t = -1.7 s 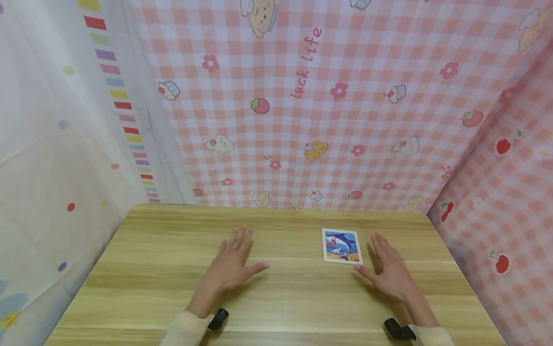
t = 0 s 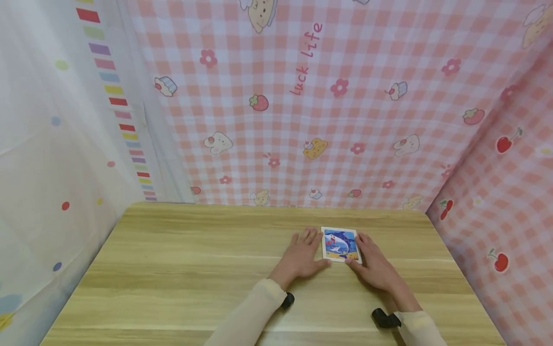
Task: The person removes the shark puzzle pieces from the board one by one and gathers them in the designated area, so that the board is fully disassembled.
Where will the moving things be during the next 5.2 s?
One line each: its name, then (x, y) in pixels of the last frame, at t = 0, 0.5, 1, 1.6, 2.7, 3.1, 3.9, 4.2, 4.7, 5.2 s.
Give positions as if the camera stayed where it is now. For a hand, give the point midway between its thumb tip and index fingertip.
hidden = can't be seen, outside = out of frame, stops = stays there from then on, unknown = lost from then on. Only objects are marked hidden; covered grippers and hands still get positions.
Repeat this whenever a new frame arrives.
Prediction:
shark puzzle board: (340, 245) (341, 245) (341, 245) (337, 247) (314, 260) (307, 265) (287, 273) (281, 274) stops
blue and white shark nose puzzle piece: (329, 235) (330, 236) (330, 236) (327, 238) (304, 251) (296, 254) (277, 262) (270, 262) stops
dark blue shark fin puzzle piece: (339, 235) (339, 236) (339, 235) (337, 238) (313, 250) (306, 253) (288, 261) (281, 261) stops
light blue corner puzzle piece: (349, 235) (349, 236) (349, 236) (346, 239) (324, 250) (316, 253) (299, 261) (292, 261) (291, 260) hidden
right hand: (347, 243) (347, 244) (346, 245) (342, 248) (321, 260) (314, 264) (295, 272) (290, 273) (285, 268) (278, 268)

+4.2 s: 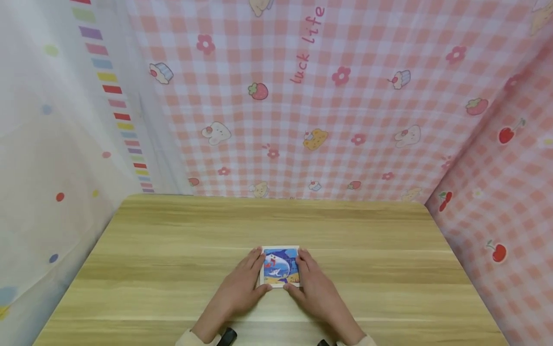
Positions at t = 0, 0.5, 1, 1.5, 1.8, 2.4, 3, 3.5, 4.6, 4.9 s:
left hand: (267, 264) (266, 256) stops
right hand: (290, 265) (285, 260) (277, 261) stops

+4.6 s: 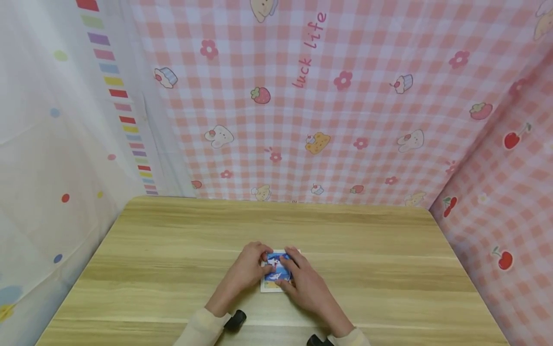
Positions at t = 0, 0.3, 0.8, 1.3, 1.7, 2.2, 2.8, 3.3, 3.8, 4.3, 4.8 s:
blue and white shark nose puzzle piece: (271, 259) (269, 259) (253, 256) (241, 256) (226, 255) (211, 254) (197, 258) stops
left hand: (273, 257) (269, 257) (255, 254) (244, 254) (231, 252) (216, 252) (202, 254) (199, 256) (200, 256) (213, 250) (241, 249)

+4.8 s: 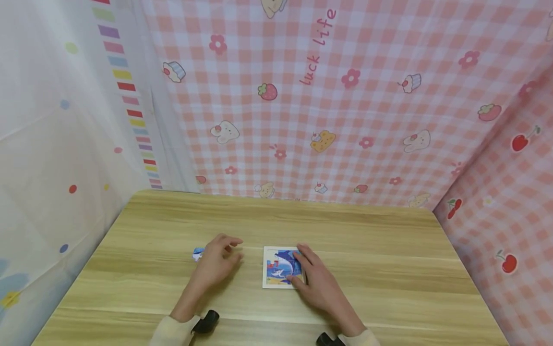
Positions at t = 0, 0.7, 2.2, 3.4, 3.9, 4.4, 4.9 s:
dark blue shark fin puzzle piece: (284, 255) (284, 255) (283, 254) (263, 249) (251, 250) (234, 250) (222, 251)
left hand: (244, 245) (278, 250) (280, 251) (261, 246) (250, 246) (234, 247) (222, 247)

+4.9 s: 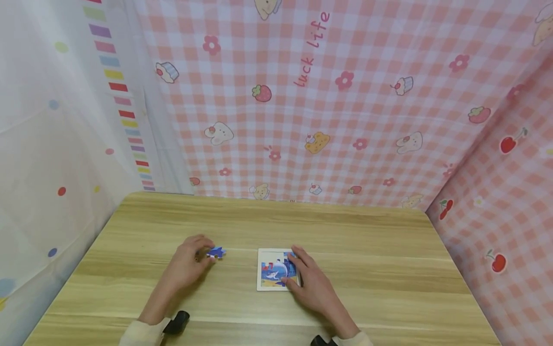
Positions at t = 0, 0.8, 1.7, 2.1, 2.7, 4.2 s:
left hand: (216, 249) (209, 252) (210, 248) (224, 242) (257, 247) (285, 256)

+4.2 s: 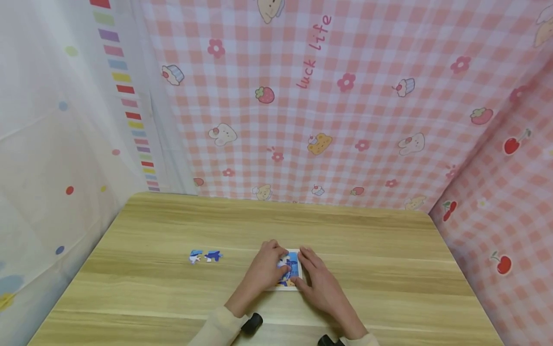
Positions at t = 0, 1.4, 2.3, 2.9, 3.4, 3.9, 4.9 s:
light blue corner puzzle piece: (293, 257) (293, 257) (292, 257) (286, 256) (268, 255) (249, 253) (230, 256)
left hand: (287, 256) (288, 254) (289, 252) (284, 253) (267, 252) (249, 249) (230, 252)

